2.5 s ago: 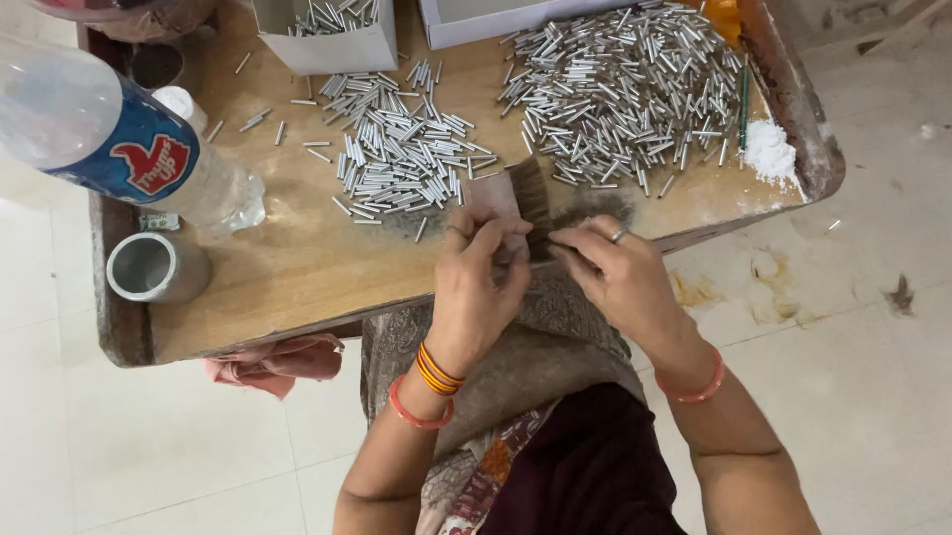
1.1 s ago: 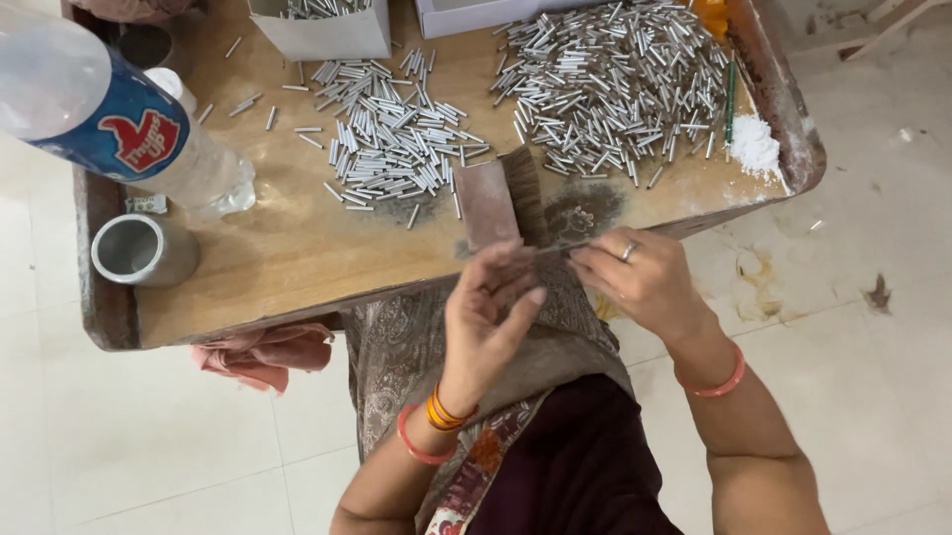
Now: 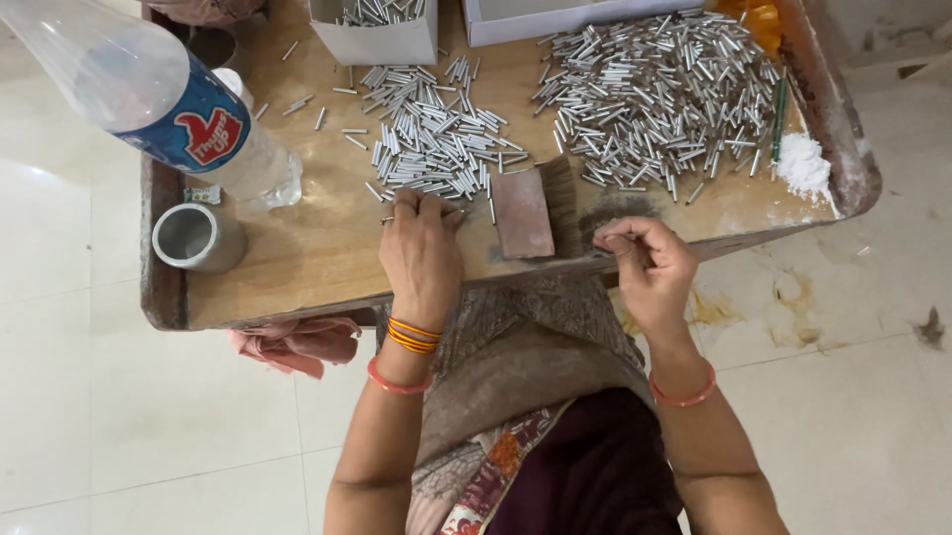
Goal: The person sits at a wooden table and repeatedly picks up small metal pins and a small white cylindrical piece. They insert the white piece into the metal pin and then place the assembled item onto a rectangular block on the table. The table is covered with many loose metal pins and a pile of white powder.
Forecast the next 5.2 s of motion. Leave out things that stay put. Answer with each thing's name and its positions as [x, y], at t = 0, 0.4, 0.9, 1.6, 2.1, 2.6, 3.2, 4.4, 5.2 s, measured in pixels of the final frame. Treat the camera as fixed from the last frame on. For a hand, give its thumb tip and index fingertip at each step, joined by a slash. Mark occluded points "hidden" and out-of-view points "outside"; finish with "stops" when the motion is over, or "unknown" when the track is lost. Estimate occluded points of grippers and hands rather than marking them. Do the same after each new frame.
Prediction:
small silver metal tube: hidden [568, 285] [564, 283] [546, 286] [537, 288] [542, 288] [598, 216] stops
left hand: [456, 213]/[448, 207] [559, 290]/[535, 255] [548, 285]/[499, 263] [528, 288]/[475, 257] [527, 289]/[477, 261] [538, 289]/[498, 257] [564, 264]/[547, 201] [566, 249]/[560, 234] [577, 309]/[552, 246]
right hand: [611, 232]/[610, 229] [591, 277]/[587, 273] [574, 279]/[581, 272] [557, 293]/[556, 281] [545, 298]/[545, 283] [550, 294]/[551, 276] [613, 276]/[617, 213] [580, 247]/[587, 237] [595, 292]/[594, 275]

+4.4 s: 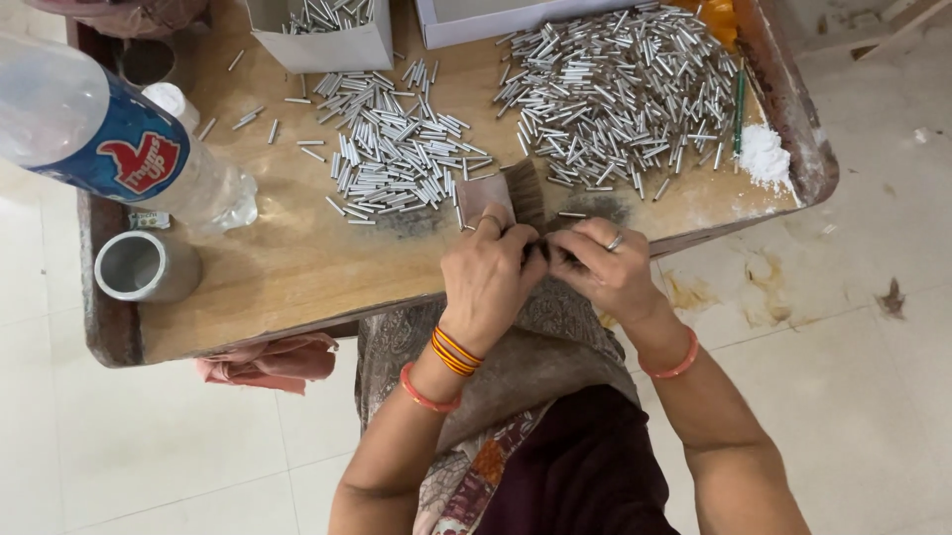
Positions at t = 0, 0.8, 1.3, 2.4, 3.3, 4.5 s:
pinkish-brown rectangular block: [488, 205] [482, 224] stops
small silver metal tube: hidden hidden hidden [537, 297] [518, 300] [513, 304]
left hand: [538, 251]/[531, 236] [552, 312]/[523, 249] [527, 304]/[503, 261] [528, 305]/[497, 268] [505, 301]/[457, 282] [510, 303]/[462, 271]
right hand: [552, 248]/[558, 238] [569, 294]/[567, 277] [540, 323]/[542, 302] [557, 292]/[555, 286] [528, 311]/[525, 297] [526, 308]/[521, 292]

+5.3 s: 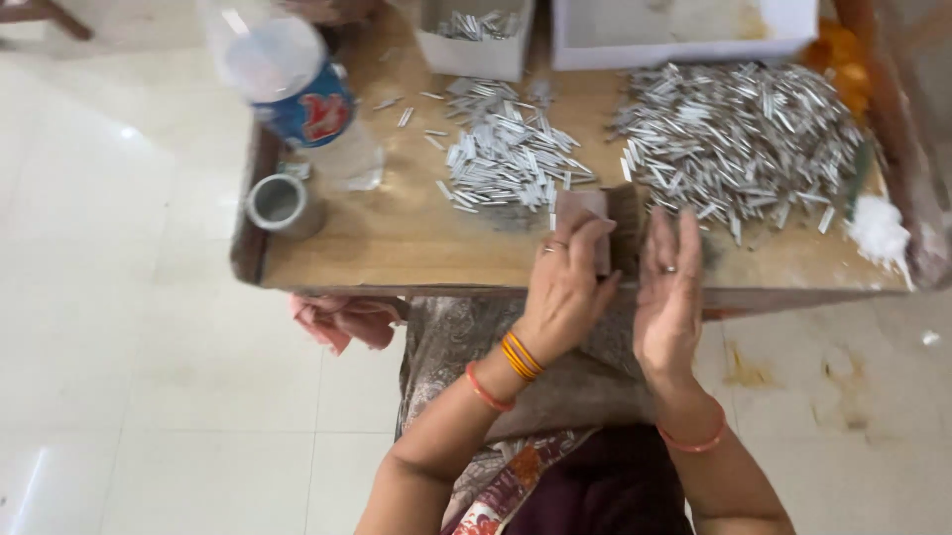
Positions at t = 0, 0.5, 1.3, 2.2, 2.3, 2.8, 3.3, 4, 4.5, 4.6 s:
pinkish-brown rectangular block: [583, 223] [573, 212] [580, 211] [587, 223] [586, 222] [584, 229] [580, 205] [580, 201] [591, 223] [582, 202]
left hand: [614, 275]/[605, 217] [614, 267]/[599, 206] [589, 242]/[601, 212] [601, 245]/[610, 205] [590, 235]/[597, 202] [595, 276]/[583, 212] [614, 285]/[638, 173] [613, 270]/[643, 154] [603, 241]/[613, 204] [610, 242]/[622, 206]
right hand: [694, 267]/[690, 212] [678, 245]/[683, 182] [636, 243]/[642, 225] [628, 245]/[629, 228] [635, 234]/[639, 218] [609, 283]/[609, 188] [660, 251]/[666, 234] [673, 208]/[657, 158] [634, 244]/[635, 221] [636, 238]/[634, 218]

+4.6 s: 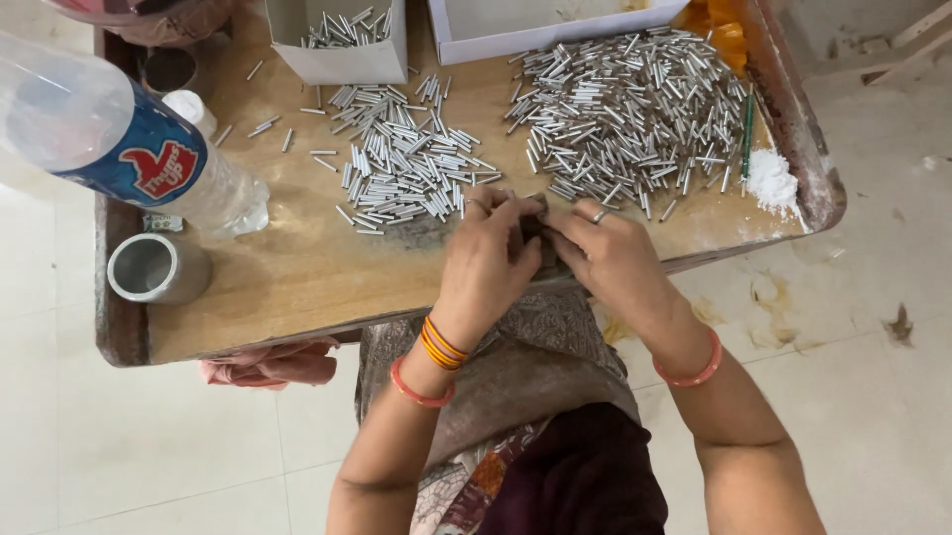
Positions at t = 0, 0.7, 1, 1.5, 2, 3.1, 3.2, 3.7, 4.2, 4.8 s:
pinkish-brown rectangular block: [491, 208] [482, 208] [486, 213] [494, 244] stops
small silver metal tube: hidden hidden hidden hidden hidden hidden [480, 269] [533, 325] [529, 322] [511, 323]
left hand: [529, 243]/[533, 204] [537, 243]/[531, 215] [539, 281]/[527, 214] [562, 323]/[536, 262] [523, 333]/[508, 290] [415, 237]/[415, 231] [471, 281]/[470, 268] [524, 331]/[474, 285] [516, 322]/[456, 302] [497, 325]/[437, 299]
right hand: [555, 234]/[548, 214] [581, 232]/[586, 227] [589, 269]/[594, 247] [572, 323]/[577, 307] [537, 348]/[540, 333] [592, 261]/[592, 259] [585, 288]/[585, 284] [552, 320]/[552, 316] [543, 314]/[549, 307] [522, 331]/[518, 320]

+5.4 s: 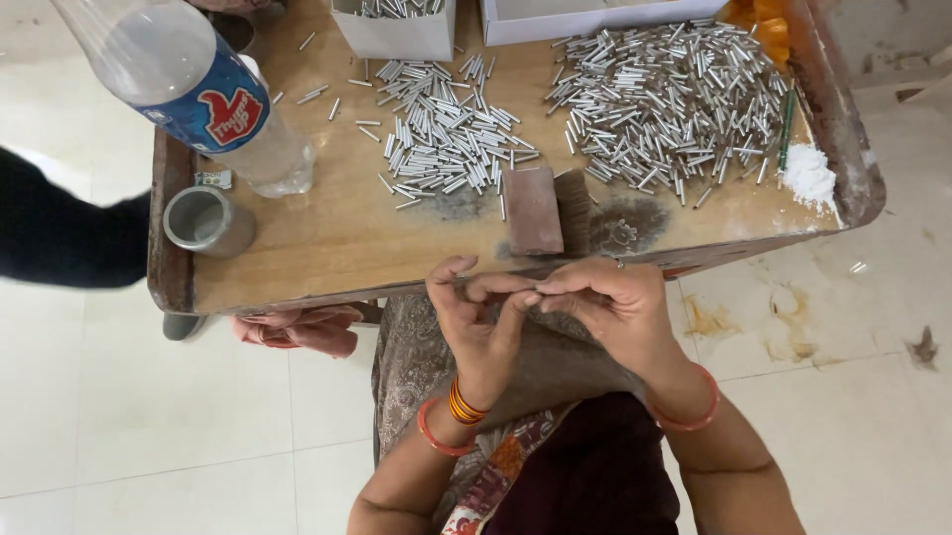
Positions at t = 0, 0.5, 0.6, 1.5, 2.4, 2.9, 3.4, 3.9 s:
pinkish-brown rectangular block: [533, 211] [533, 211] [533, 211] [551, 213] [543, 190] [549, 208] [536, 218] [536, 218]
bundle of brown bristles: [573, 210] [573, 210] [573, 210] [600, 220] [578, 201] [583, 216] [575, 218] [575, 218]
left hand: [529, 290]/[476, 259] [517, 289]/[470, 254] [518, 286]/[475, 252] [583, 262]/[561, 201] [576, 228]/[577, 197] [582, 258]/[579, 200] [561, 290]/[554, 279] [569, 285]/[543, 242]
right hand: [556, 298]/[549, 281] [536, 309]/[555, 256] [523, 318]/[550, 255] [683, 224]/[668, 160] [589, 227]/[594, 213] [635, 249]/[638, 236] [623, 272]/[630, 263] [582, 312]/[593, 289]

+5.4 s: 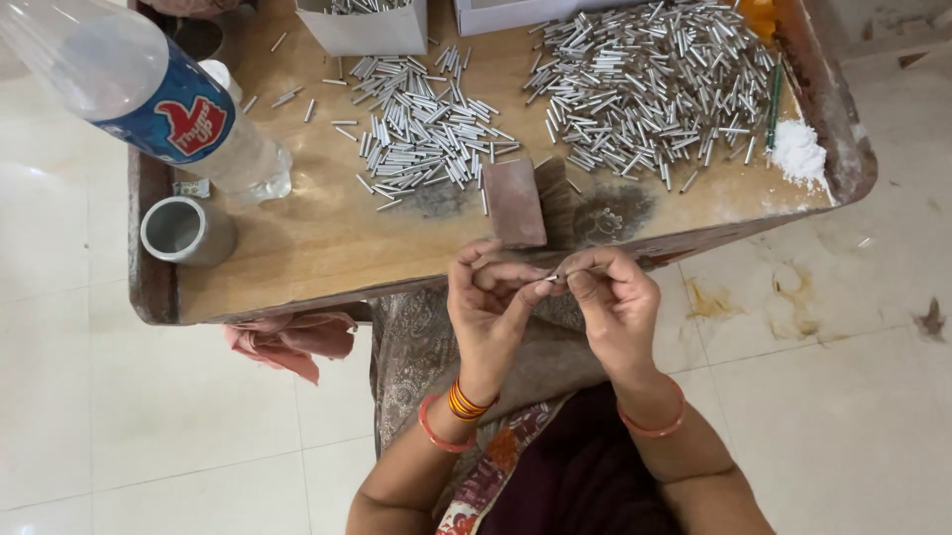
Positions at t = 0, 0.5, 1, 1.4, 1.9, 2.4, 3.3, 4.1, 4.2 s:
pinkish-brown rectangular block: [515, 204] [515, 204] [515, 204] [515, 204] [515, 204] [521, 196] [513, 180] [507, 200] [507, 200]
small silver metal tube: [552, 278] [549, 278] [526, 282] [525, 285] hidden hidden hidden hidden hidden
left hand: [543, 284]/[501, 241] [534, 281]/[480, 252] [521, 283]/[466, 253] [519, 287]/[464, 253] [547, 258]/[499, 216] [546, 245]/[519, 197] [559, 219]/[552, 204] [577, 287]/[545, 228] [573, 280]/[538, 226]
right hand: [574, 273]/[570, 268] [562, 273]/[568, 265] [539, 292]/[537, 276] [542, 297]/[534, 272] [591, 213]/[605, 177] [606, 217]/[607, 164] [588, 219]/[596, 208] [590, 283]/[596, 268] [584, 288]/[589, 275]

